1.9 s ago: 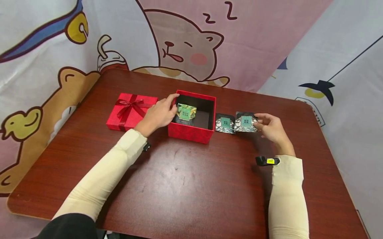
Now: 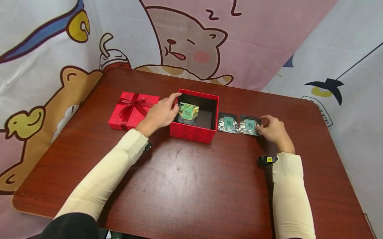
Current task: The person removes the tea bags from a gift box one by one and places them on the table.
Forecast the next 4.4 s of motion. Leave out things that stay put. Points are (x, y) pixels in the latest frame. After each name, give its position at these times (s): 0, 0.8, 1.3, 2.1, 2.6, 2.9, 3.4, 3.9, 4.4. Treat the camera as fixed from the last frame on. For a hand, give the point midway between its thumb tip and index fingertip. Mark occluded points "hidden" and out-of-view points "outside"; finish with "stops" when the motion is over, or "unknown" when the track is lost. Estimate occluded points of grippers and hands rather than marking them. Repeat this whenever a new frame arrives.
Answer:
right hand: (263, 123) (265, 120) (259, 111) (248, 110) (239, 106) (236, 105) (226, 103) (221, 99) (209, 99)

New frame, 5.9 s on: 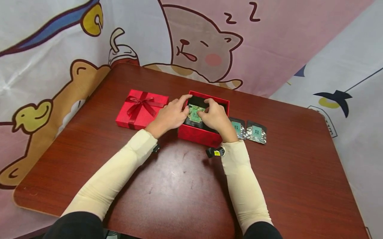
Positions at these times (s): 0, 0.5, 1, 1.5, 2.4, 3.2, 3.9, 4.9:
green and yellow tea bag: (196, 116) (196, 116) (196, 116) (195, 115) (194, 114) (195, 113) (203, 110) (229, 111)
right hand: (206, 106) (204, 108) (204, 111) (203, 112) (202, 110) (203, 109) (212, 105) (243, 108)

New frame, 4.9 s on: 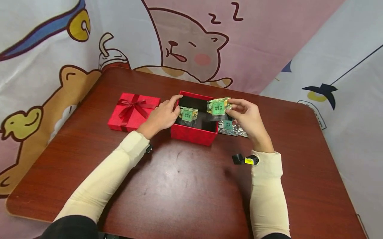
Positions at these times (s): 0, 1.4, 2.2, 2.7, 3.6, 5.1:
green and yellow tea bag: (218, 109) (260, 121) (270, 126) (273, 126) (276, 129) (276, 132)
right hand: (231, 106) (264, 116) (277, 121) (280, 122) (283, 127) (285, 132)

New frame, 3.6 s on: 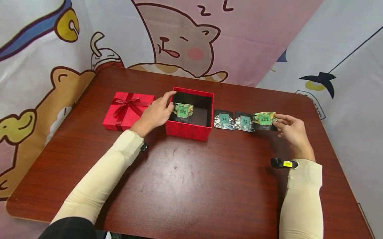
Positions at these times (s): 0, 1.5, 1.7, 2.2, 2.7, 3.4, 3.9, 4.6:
right hand: (279, 119) (282, 124) (281, 125) (283, 127) (284, 125) (273, 112) (264, 109) (252, 105)

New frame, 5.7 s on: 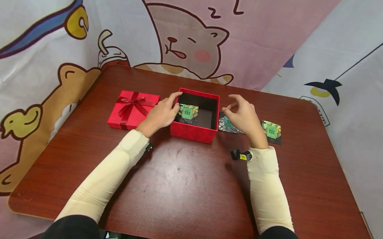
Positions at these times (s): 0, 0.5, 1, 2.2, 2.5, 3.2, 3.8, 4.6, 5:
right hand: (230, 102) (221, 101) (209, 98) (197, 104) (196, 105) (194, 111) (194, 110) stops

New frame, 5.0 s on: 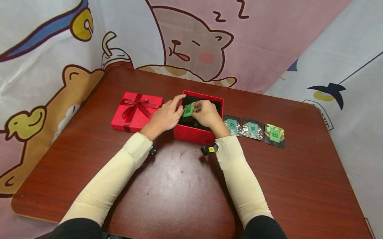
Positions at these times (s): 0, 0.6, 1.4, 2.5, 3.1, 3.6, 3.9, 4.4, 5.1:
green and yellow tea bag: (190, 112) (192, 111) (196, 110) (212, 110) (226, 110) (236, 113) (241, 115) (244, 124) (238, 133)
right hand: (197, 110) (199, 108) (204, 107) (221, 107) (235, 109) (247, 111) (254, 114) (257, 122) (250, 132)

